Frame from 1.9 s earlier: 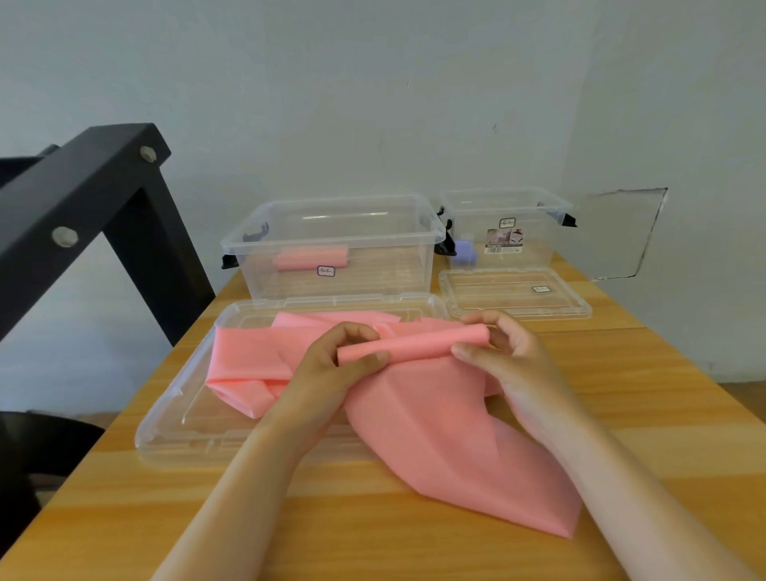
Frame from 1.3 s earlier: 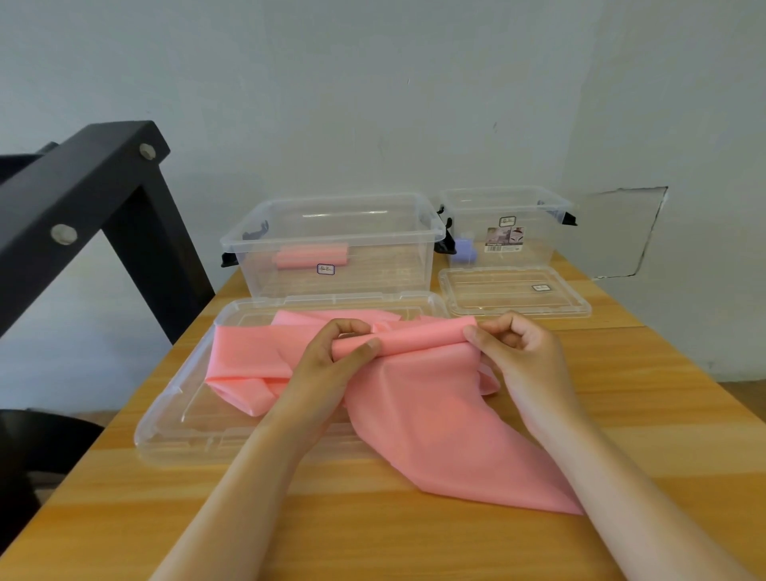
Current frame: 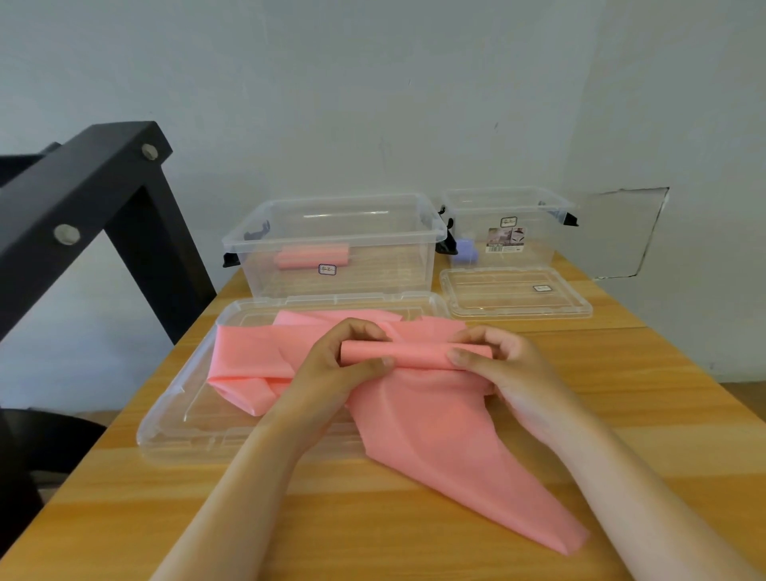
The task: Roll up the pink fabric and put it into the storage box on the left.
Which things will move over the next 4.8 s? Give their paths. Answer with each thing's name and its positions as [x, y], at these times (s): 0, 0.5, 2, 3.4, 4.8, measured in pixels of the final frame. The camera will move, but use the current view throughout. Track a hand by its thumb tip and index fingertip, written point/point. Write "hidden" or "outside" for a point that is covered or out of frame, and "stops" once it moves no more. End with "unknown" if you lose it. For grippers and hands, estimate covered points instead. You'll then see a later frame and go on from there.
pink fabric strip: [416, 357] [414, 355] [417, 351] [416, 350] [409, 333]
left hand: [396, 363]/[386, 342] [390, 358]/[378, 338] [397, 350]/[381, 334] [387, 340]/[383, 336] [379, 333]/[367, 326]
right hand: [443, 353]/[445, 344] [446, 349]/[444, 340] [449, 347]/[456, 336] [445, 361]/[456, 338] [464, 329]/[480, 311]

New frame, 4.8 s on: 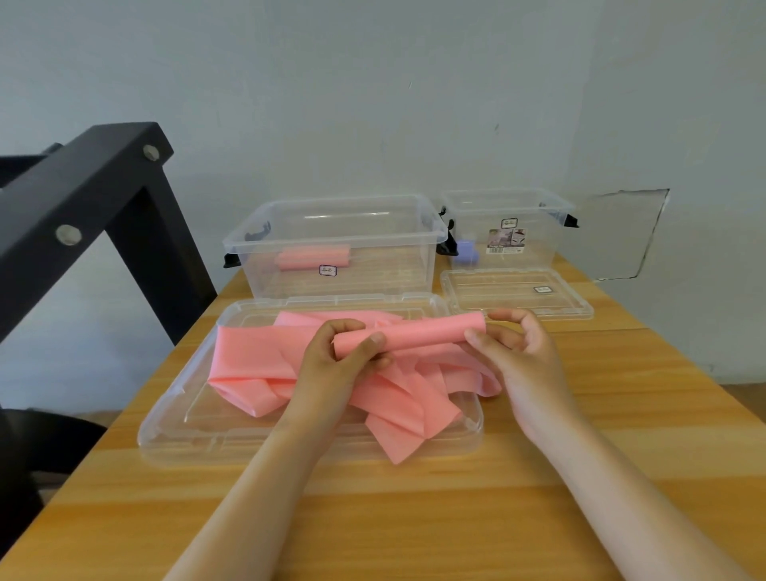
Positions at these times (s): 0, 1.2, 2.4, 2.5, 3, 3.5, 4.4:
pink fabric strip: [410, 334] [415, 340] [405, 311] [401, 299] [364, 174] [327, 190] [312, 264]
left hand: [380, 334]/[368, 327] [361, 320]/[369, 334] [364, 311]/[366, 310] [358, 299]/[360, 300] [326, 178]/[337, 188] [300, 200]/[299, 206] [295, 273]/[295, 269]
right hand: [465, 331]/[481, 313] [454, 350]/[453, 297] [444, 317]/[449, 303] [439, 305]/[441, 294] [398, 183]/[402, 181] [356, 201]/[359, 199] [339, 267]/[349, 267]

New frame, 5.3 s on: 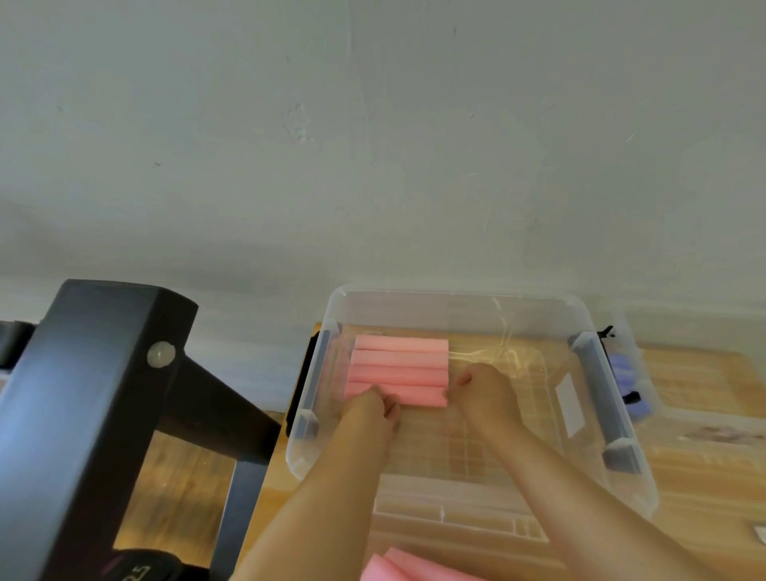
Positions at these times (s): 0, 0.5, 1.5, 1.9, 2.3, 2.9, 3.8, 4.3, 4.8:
pink fabric strip: [399, 394] outside stops
pink fabric strip: [410, 568] [410, 568] [457, 569] [488, 568] outside outside outside outside outside
left hand: [382, 392]/[388, 392] [455, 388]/[436, 345] outside outside outside unknown
right hand: [450, 390]/[451, 388] [489, 402]/[489, 360] outside outside outside unknown

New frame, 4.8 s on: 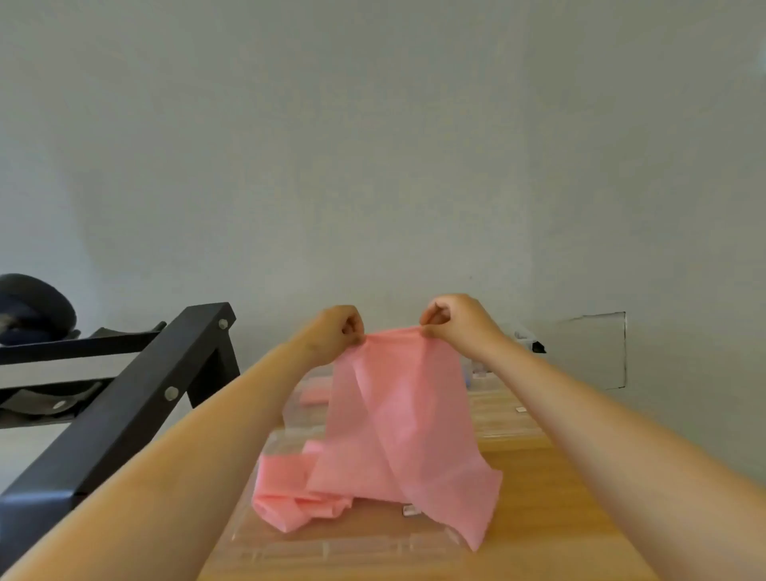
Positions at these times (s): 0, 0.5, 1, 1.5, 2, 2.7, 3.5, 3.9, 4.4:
pink fabric strip: [395, 431] [403, 363] [407, 355] [399, 440] [422, 517] [413, 498] [437, 370] [421, 400] [428, 420]
left hand: [354, 341]/[359, 337] [359, 250]/[369, 245] [356, 207]/[364, 208] [356, 343]/[367, 335] [364, 467]/[370, 463] [364, 427]/[362, 422] [380, 217]/[382, 221] [374, 263]/[373, 268] [376, 322]/[380, 327]
right hand: [423, 332]/[421, 328] [448, 245]/[440, 251] [449, 222]/[448, 213] [447, 345]/[439, 338] [436, 458]/[425, 445] [415, 416]/[417, 416] [451, 219]/[454, 217] [449, 262]/[447, 259] [453, 311]/[449, 312]

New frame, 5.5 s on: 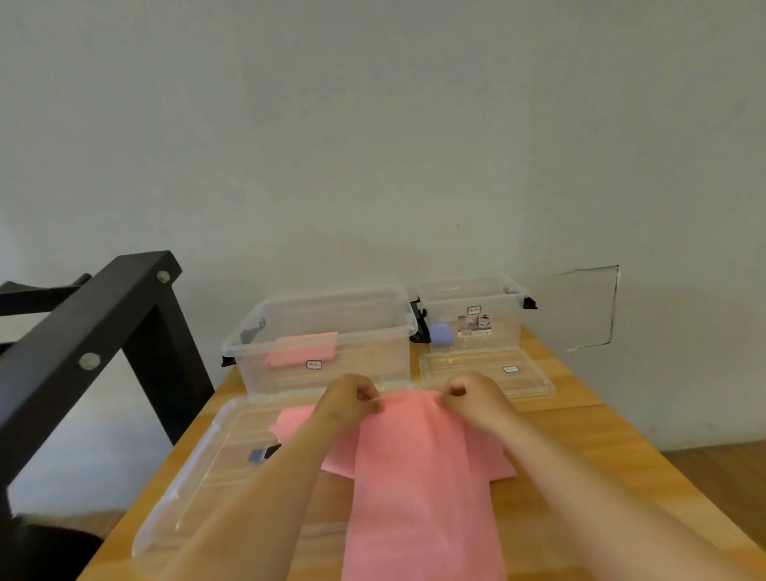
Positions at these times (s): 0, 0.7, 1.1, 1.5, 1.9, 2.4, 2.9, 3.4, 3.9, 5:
pink fabric strip: [419, 473] [398, 378] [408, 395] [404, 400] [407, 392] [384, 325] [375, 351] [401, 464] [407, 472] [365, 339]
left hand: [380, 409]/[377, 407] [342, 228]/[334, 219] [339, 271]/[340, 268] [345, 287]/[345, 285] [328, 257]/[332, 257] [306, 101]/[307, 104] [311, 200]/[313, 195] [314, 401]/[328, 408] [352, 412]/[353, 400] [291, 139]/[293, 137]
right hand: [437, 399]/[440, 409] [436, 227]/[434, 226] [428, 259]/[432, 256] [432, 278]/[433, 277] [430, 241]/[430, 246] [432, 101]/[435, 110] [423, 180]/[419, 181] [439, 403]/[431, 405] [416, 401]/[413, 388] [389, 118]/[392, 122]

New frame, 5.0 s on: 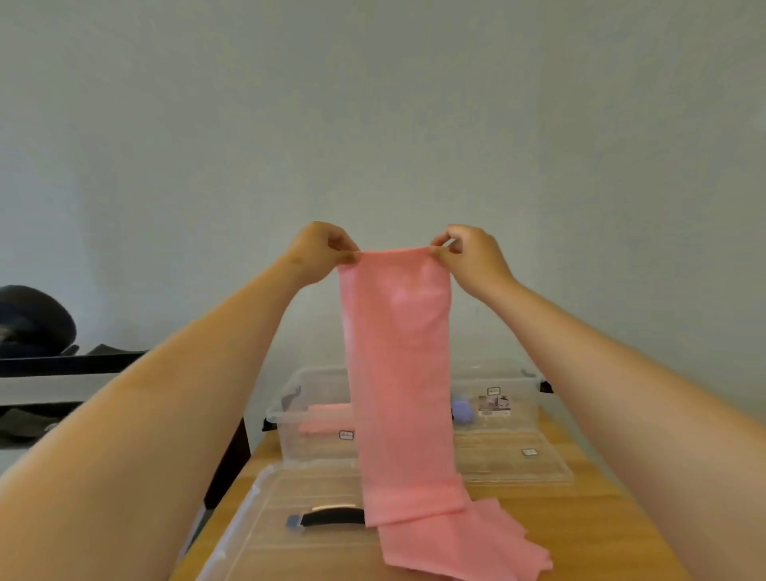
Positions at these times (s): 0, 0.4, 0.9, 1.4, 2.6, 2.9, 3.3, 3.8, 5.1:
pink fabric strip: [405, 419] [405, 431] [402, 430] [424, 536] [415, 515] [410, 476] [415, 526] [405, 558] [407, 558]
left hand: [354, 259]/[356, 258] [353, 301]/[362, 296] [361, 310]/[369, 302] [373, 509]/[384, 514] [363, 421]/[361, 415] [356, 367]/[358, 365] [342, 447]/[347, 447] [355, 536]/[359, 526] [374, 535]/[371, 531]
right hand: [428, 250]/[430, 252] [437, 283]/[433, 290] [432, 296]/[428, 299] [455, 506]/[453, 517] [434, 412]/[432, 413] [434, 364]/[431, 364] [439, 459]/[434, 454] [427, 522]/[419, 513] [442, 537]/[445, 527]

